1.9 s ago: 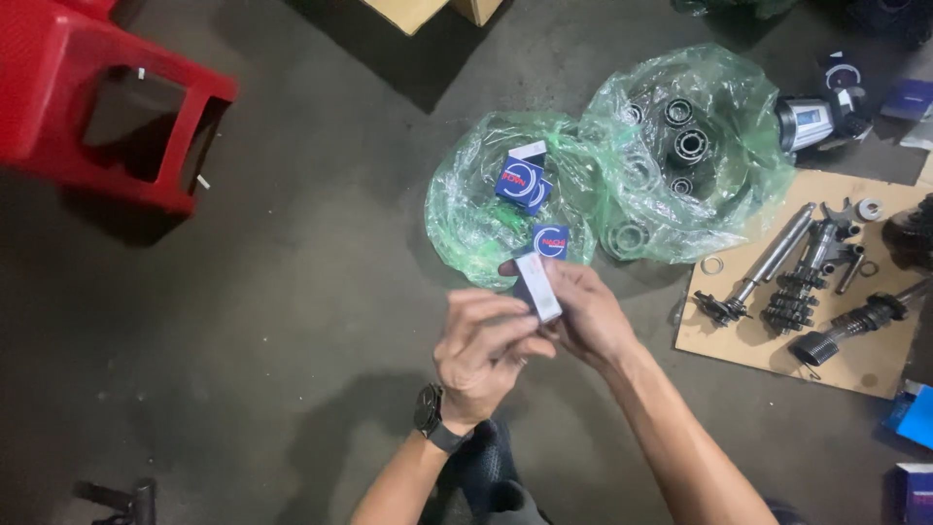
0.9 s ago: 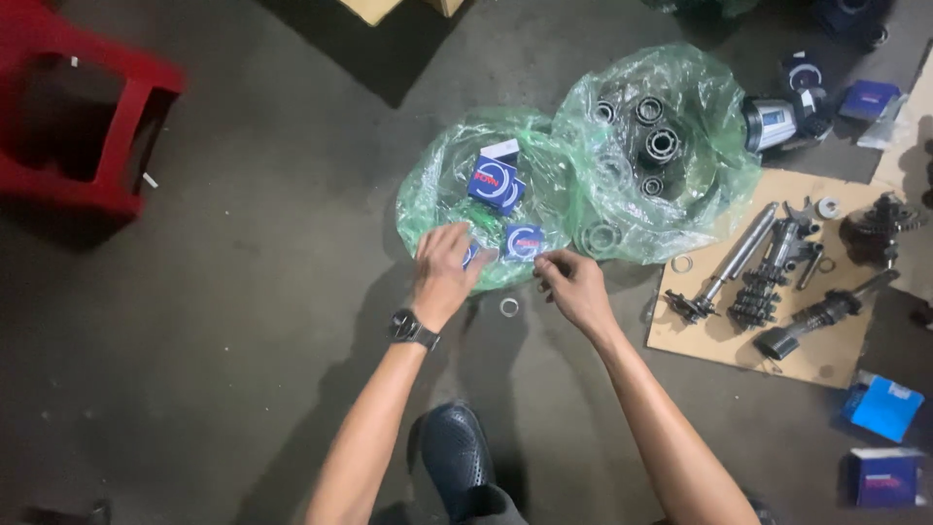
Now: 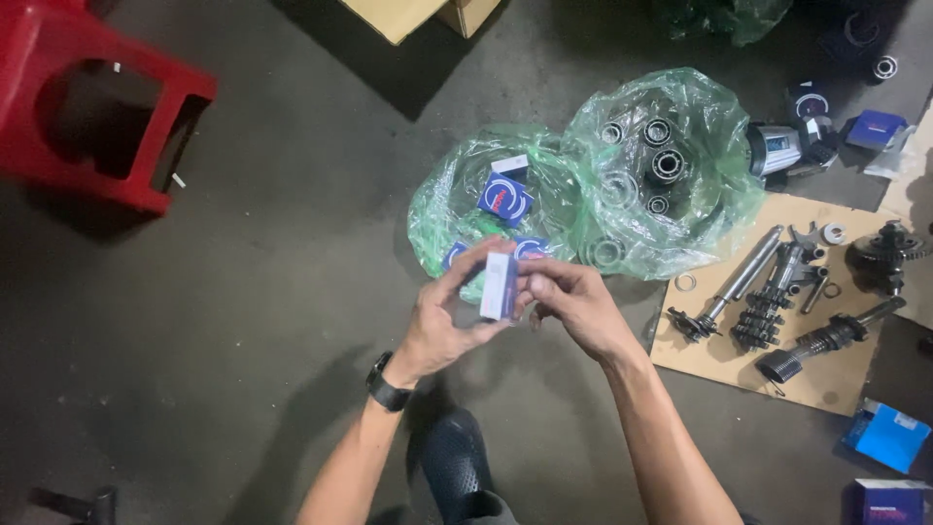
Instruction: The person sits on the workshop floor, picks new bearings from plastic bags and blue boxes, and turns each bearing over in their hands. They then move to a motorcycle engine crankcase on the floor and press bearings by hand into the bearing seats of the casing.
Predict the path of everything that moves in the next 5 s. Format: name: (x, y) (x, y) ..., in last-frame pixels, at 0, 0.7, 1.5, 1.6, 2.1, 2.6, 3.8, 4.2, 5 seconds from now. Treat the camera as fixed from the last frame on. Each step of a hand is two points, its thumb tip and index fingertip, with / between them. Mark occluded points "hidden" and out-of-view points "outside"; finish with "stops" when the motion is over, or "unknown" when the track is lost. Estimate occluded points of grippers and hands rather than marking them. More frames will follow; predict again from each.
blue bearing box: (499, 286) (513, 301) (504, 312) (504, 312) (458, 249) (433, 225) stops
blue bearing box: (503, 197) (503, 197) (503, 197) (503, 197) (503, 197) (508, 183) (518, 292) (581, 341) (463, 233)
left hand: (510, 327)/(499, 241) (480, 313)/(490, 284) (481, 326)/(489, 298) (487, 328)/(493, 298) (468, 261)/(453, 238) (519, 209)/(491, 177) (521, 323)/(498, 283) (548, 355)/(564, 312) (491, 262)/(473, 236)
right hand: (533, 282)/(517, 270) (528, 309)/(540, 286) (515, 316)/(520, 296) (513, 316)/(519, 297) (518, 313)/(516, 270) (535, 288)/(539, 257) (535, 295)/(533, 270) (550, 301)/(523, 289) (575, 263)/(568, 265)

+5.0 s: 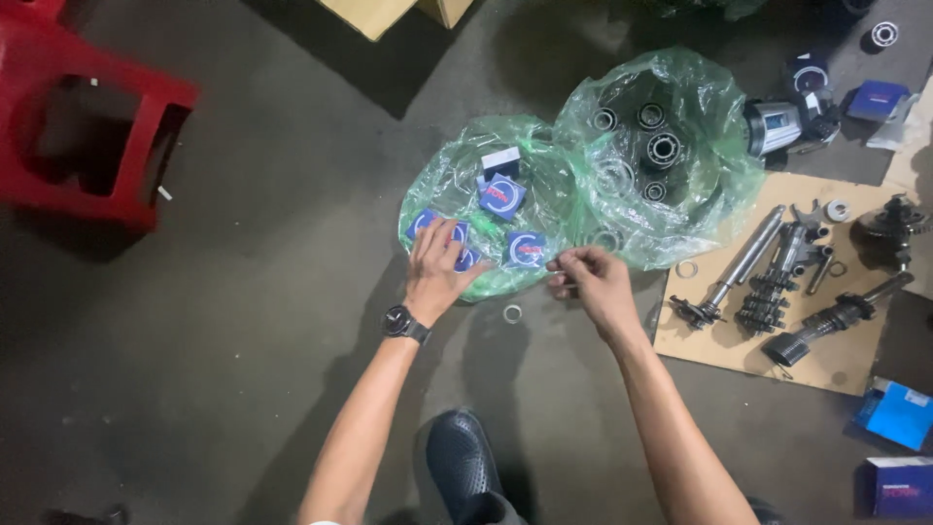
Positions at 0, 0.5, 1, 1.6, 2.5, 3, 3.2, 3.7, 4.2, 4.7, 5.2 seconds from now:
blue bearing box: (501, 195) (507, 216) (504, 283) (504, 283) (484, 254) stops
blue bearing box: hidden (487, 191) (487, 191) (487, 191) (487, 191) (495, 198) (490, 207) (491, 281) (496, 284) (488, 266) (497, 205)
left hand: (482, 259)/(463, 234) (518, 244)/(495, 198) (486, 302)/(509, 257) (486, 295)/(507, 259) (499, 217)/(482, 184) (485, 205)/(484, 176) (499, 214)/(496, 194) (486, 294)/(492, 267) (494, 295)/(477, 244) (486, 280)/(484, 260) (497, 226)/(491, 211)
right hand: (568, 255)/(561, 258) (570, 251)/(562, 252) (516, 300)/(505, 269) (518, 296)/(507, 269) (532, 273)/(541, 230) (532, 278)/(540, 238) (546, 272)/(550, 237) (526, 286)/(521, 253) (532, 283)/(524, 259) (512, 295)/(512, 258) (514, 298)/(518, 272)

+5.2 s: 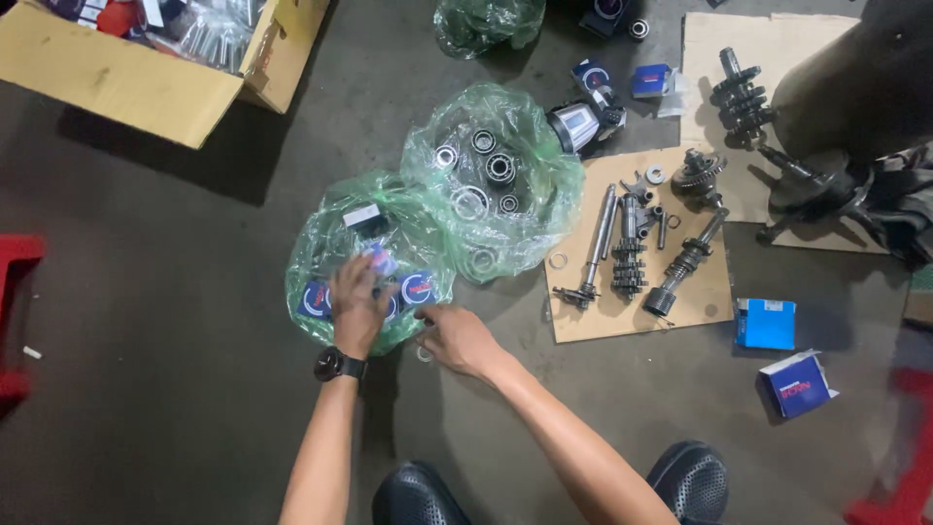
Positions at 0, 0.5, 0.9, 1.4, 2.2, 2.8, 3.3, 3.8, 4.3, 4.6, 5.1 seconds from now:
blue bearing box: (364, 220) (366, 220) (373, 226) (391, 292) (383, 305) (344, 254) (351, 246) stops
left hand: (386, 278)/(375, 266) (361, 233)/(339, 197) (370, 234)/(363, 215) (386, 306)/(384, 272) (382, 321)/(343, 270) (347, 262)/(341, 243) (358, 307)/(350, 292) (426, 292)/(423, 272) (565, 326)/(571, 303) (673, 290)/(674, 265) (803, 307)/(797, 285)
right hand: (421, 340)/(419, 314) (420, 334)/(419, 314) (423, 332)/(420, 313) (415, 300)/(403, 266) (412, 312)/(398, 285) (421, 336)/(420, 303) (417, 334)/(416, 308) (506, 341)/(504, 330) (681, 449)/(674, 422) (796, 421)/(800, 401) (806, 440)/(793, 430)

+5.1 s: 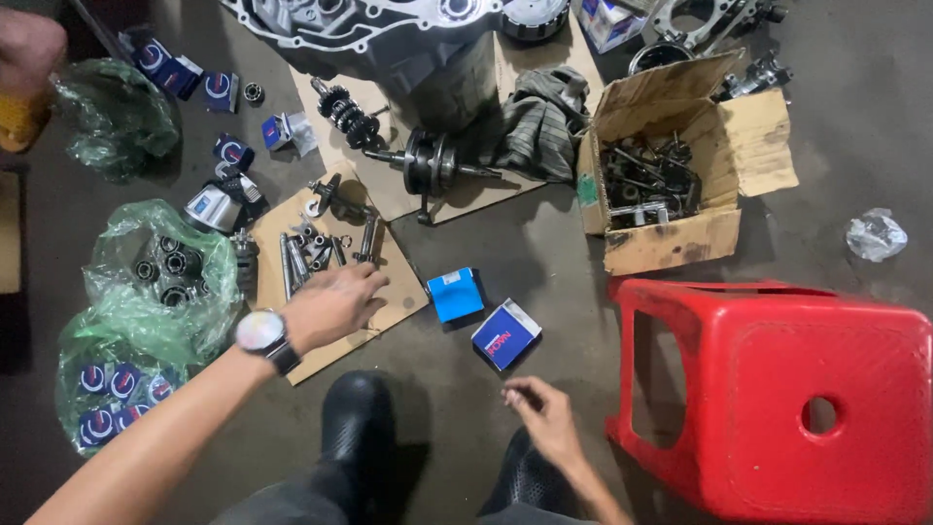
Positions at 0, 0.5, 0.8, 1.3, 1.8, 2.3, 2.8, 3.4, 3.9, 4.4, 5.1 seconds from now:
left hand: (381, 305)/(380, 284) (378, 254)/(387, 242) (436, 263)/(448, 249) (423, 310)/(434, 303) (601, 490)/(615, 473) (226, 236)/(231, 230) (305, 153)/(309, 143) (266, 122)/(264, 108) (115, 219)/(123, 201) unknown
right hand: (513, 395)/(508, 388) (536, 286)/(538, 299) (512, 270)/(516, 240) (547, 400)/(545, 376) outside outside/(619, 524) (620, 369)/(627, 349) (558, 72)/(565, 53) (534, 125)/(533, 111) unknown

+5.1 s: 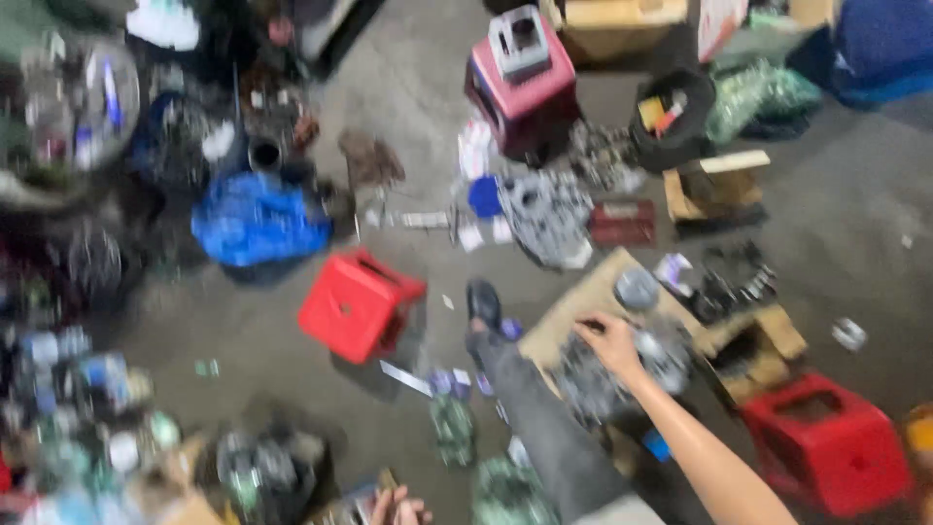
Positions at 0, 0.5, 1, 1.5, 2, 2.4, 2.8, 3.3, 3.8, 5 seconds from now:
small brown bottle with black cap: hidden (545, 172) (544, 153) (537, 182) (587, 336) (603, 491) outside outside outside (662, 357)
left hand: (395, 494)/(389, 476) (357, 376)/(362, 374) (338, 308)/(337, 303) (499, 195)/(527, 163) (546, 322)/(561, 312) (569, 448)/(603, 451) outside outside outside (632, 444)/(626, 435)
right hand: (576, 321)/(576, 315) (538, 176)/(546, 170) (541, 158)/(547, 149) (530, 187)/(547, 182) (580, 384)/(622, 391) (591, 515)/outside outside outside outside (689, 356)/(680, 351)

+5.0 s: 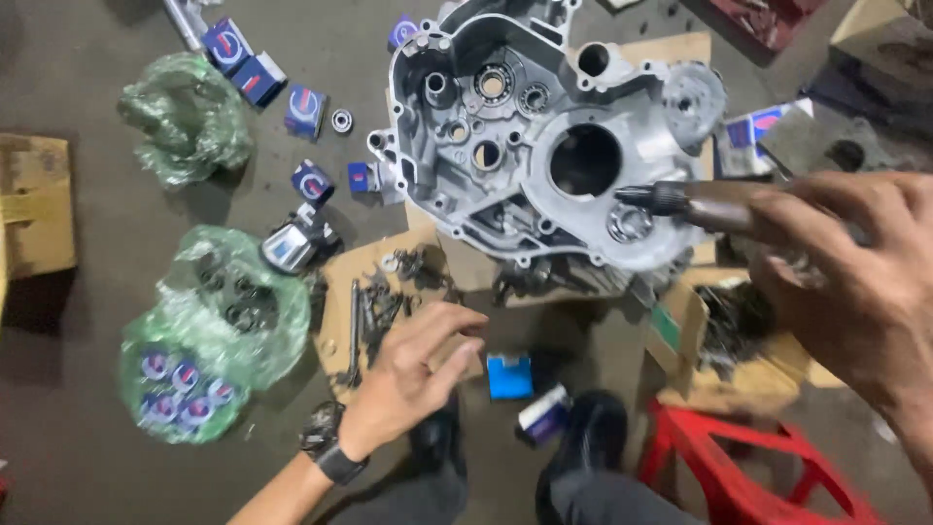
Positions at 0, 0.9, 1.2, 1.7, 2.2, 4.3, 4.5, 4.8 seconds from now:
small brown bottle with black cap: (703, 206) (609, 172) (612, 169) (621, 362) (569, 355) (566, 374) stops
grey rag: (644, 261) (644, 261) (644, 261) (644, 261) (644, 261) (635, 236) (735, 260) (824, 243)
left hand: (474, 346)/(476, 320) (460, 446)/(457, 407) (459, 441)/(456, 400) (509, 471)/(515, 434) (468, 495)/(469, 454) unknown
right hand: (776, 242)/(780, 200) (670, 139)/(649, 108) (673, 135)/(667, 106) (609, 368)/(610, 332) (571, 358)/(567, 324) (659, 272)/(651, 244) (808, 272)/(802, 258) (863, 262)/(872, 233)

